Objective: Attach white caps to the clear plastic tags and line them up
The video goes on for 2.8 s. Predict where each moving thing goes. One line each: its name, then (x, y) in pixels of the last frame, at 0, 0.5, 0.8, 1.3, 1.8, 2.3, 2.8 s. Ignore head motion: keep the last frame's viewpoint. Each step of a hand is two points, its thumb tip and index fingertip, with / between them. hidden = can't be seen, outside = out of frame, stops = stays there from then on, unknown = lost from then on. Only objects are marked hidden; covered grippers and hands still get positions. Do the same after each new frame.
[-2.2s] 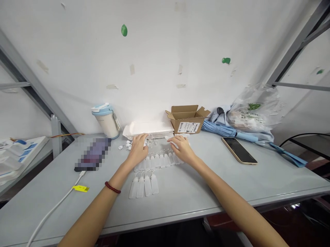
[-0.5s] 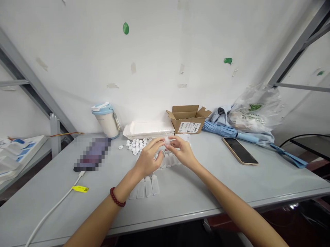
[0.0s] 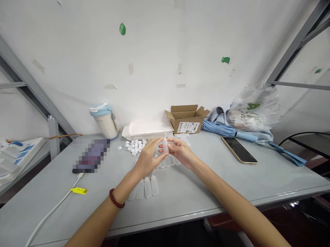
clear plastic tag: (166, 147) (167, 150) (167, 149) (167, 151) (163, 188) (161, 185) (160, 180)
left hand: (167, 152)/(166, 139) (169, 155)/(169, 140) (169, 155)/(169, 142) (167, 154)/(170, 144) (164, 197)/(165, 181) (161, 191)/(163, 181) (162, 185)/(162, 173)
right hand: (167, 145)/(164, 141) (166, 146)/(161, 146) (167, 143)/(162, 147) (164, 147)/(161, 151) (162, 187)/(173, 191) (161, 187)/(169, 187) (165, 178)/(172, 180)

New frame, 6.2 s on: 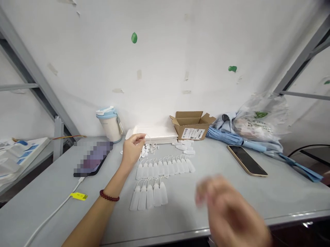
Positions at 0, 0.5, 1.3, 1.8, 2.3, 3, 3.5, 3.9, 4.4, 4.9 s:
clear plastic tag: hidden (182, 143) (168, 152) (167, 154) (167, 154) (167, 154) (168, 152) (170, 156) (175, 176) (173, 191)
small cap with thin loop: (144, 137) (149, 138) (160, 147) (164, 149) (165, 149) (165, 148) (165, 146) (168, 154) (173, 166) hidden
left hand: (146, 139)/(146, 135) (152, 140)/(148, 134) (163, 148)/(162, 147) (166, 149)/(165, 150) (169, 151)/(169, 150) (169, 151)/(168, 149) (165, 152)/(162, 139) (172, 160)/(174, 151) (179, 184)/(178, 174) (178, 204)/(174, 190)

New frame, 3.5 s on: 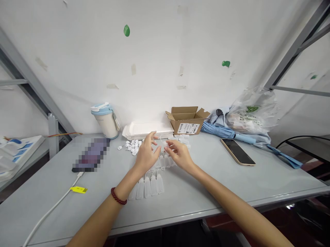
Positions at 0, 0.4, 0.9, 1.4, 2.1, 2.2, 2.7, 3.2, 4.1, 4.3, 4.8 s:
clear plastic tag: (164, 146) (166, 150) (172, 168) (170, 182) (166, 182) (166, 181) (165, 183) stops
small cap with thin loop: (161, 141) (165, 148) (170, 159) hidden hidden hidden (162, 172) stops
left hand: (161, 146)/(158, 134) (168, 154)/(170, 145) (174, 175)/(173, 166) (174, 192)/(170, 181) (170, 191)/(163, 180) (171, 188)/(163, 178) (146, 149)/(150, 150) (143, 150)/(150, 149) (143, 146)/(149, 133) (143, 145)/(150, 132) (142, 143)/(148, 130)
right hand: (165, 148)/(164, 144) (165, 147)/(166, 146) (173, 166)/(174, 165) (176, 182)/(177, 182) (172, 183)/(170, 182) (172, 183)/(170, 183) (170, 153)/(170, 155) (176, 140)/(174, 142) (176, 141)/(174, 147) (175, 140)/(174, 148) (175, 141)/(172, 144)

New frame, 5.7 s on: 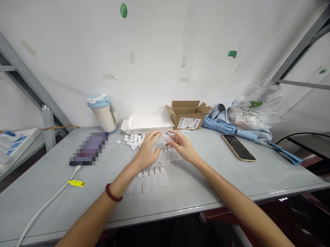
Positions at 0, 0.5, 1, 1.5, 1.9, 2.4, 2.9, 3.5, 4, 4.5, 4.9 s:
clear plastic tag: (168, 137) (168, 139) (168, 140) (165, 141) (165, 141) (166, 141) (168, 141) (169, 158) (176, 177) (172, 178) (172, 177)
small cap with thin loop: (162, 133) (165, 134) (166, 135) (160, 136) (159, 135) (161, 134) (167, 134) (168, 148) hidden hidden hidden
left hand: (157, 147)/(165, 133) (160, 149)/(170, 134) (161, 147)/(169, 135) (162, 139)/(163, 139) (165, 140)/(164, 138) (165, 140)/(166, 140) (165, 147)/(167, 139) (173, 167)/(172, 149) (177, 192)/(177, 175) (174, 187)/(170, 175) (176, 178)/(171, 168)
right hand: (168, 140)/(167, 132) (167, 141)/(165, 133) (167, 141)/(166, 133) (165, 146)/(163, 139) (165, 145)/(163, 135) (163, 146)/(163, 139) (166, 142)/(169, 139) (169, 151)/(169, 153) (183, 172)/(178, 175) (180, 172)/(175, 175) (178, 167)/(178, 172)

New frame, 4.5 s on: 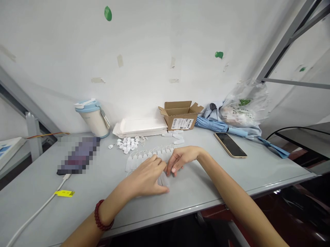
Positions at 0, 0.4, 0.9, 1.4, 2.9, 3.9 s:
clear plastic tag: hidden hidden (167, 136) (168, 137) (161, 142) (163, 139)
small cap with thin loop: hidden hidden hidden (144, 138) (156, 137) (160, 136)
left hand: (168, 190)/(164, 178) (170, 180)/(164, 171) (137, 145)/(144, 143) (139, 144)/(147, 140) (155, 149)/(160, 136) (156, 151)/(163, 142)
right hand: (173, 174)/(169, 177) (171, 169)/(171, 174) (170, 135)/(166, 138) (169, 134)/(165, 142) (162, 146)/(159, 142) (163, 143)/(161, 135)

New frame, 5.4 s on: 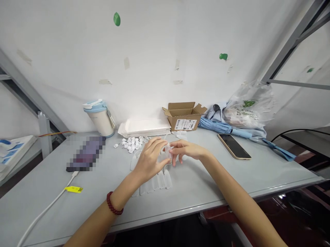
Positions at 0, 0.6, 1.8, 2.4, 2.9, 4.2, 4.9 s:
clear plastic tag: (169, 152) (175, 170) (173, 178) stops
clear plastic tag: hidden hidden hidden hidden (182, 139) (174, 139) (165, 144)
small cap with thin loop: (168, 145) (174, 160) hidden hidden (170, 167) stops
small cap with thin loop: hidden hidden hidden hidden (146, 138) (156, 136) (156, 141)
left hand: (169, 157)/(170, 144) (179, 180)/(177, 165) (179, 189)/(173, 176) (173, 164)/(167, 161) (142, 143)/(147, 140) (154, 143)/(158, 134) (158, 142)/(157, 142)
right hand: (170, 151)/(167, 155) (177, 168)/(184, 173) (178, 173)/(176, 176) (175, 162)/(175, 165) (189, 141)/(181, 141) (173, 142)/(169, 137) (166, 147)/(163, 143)

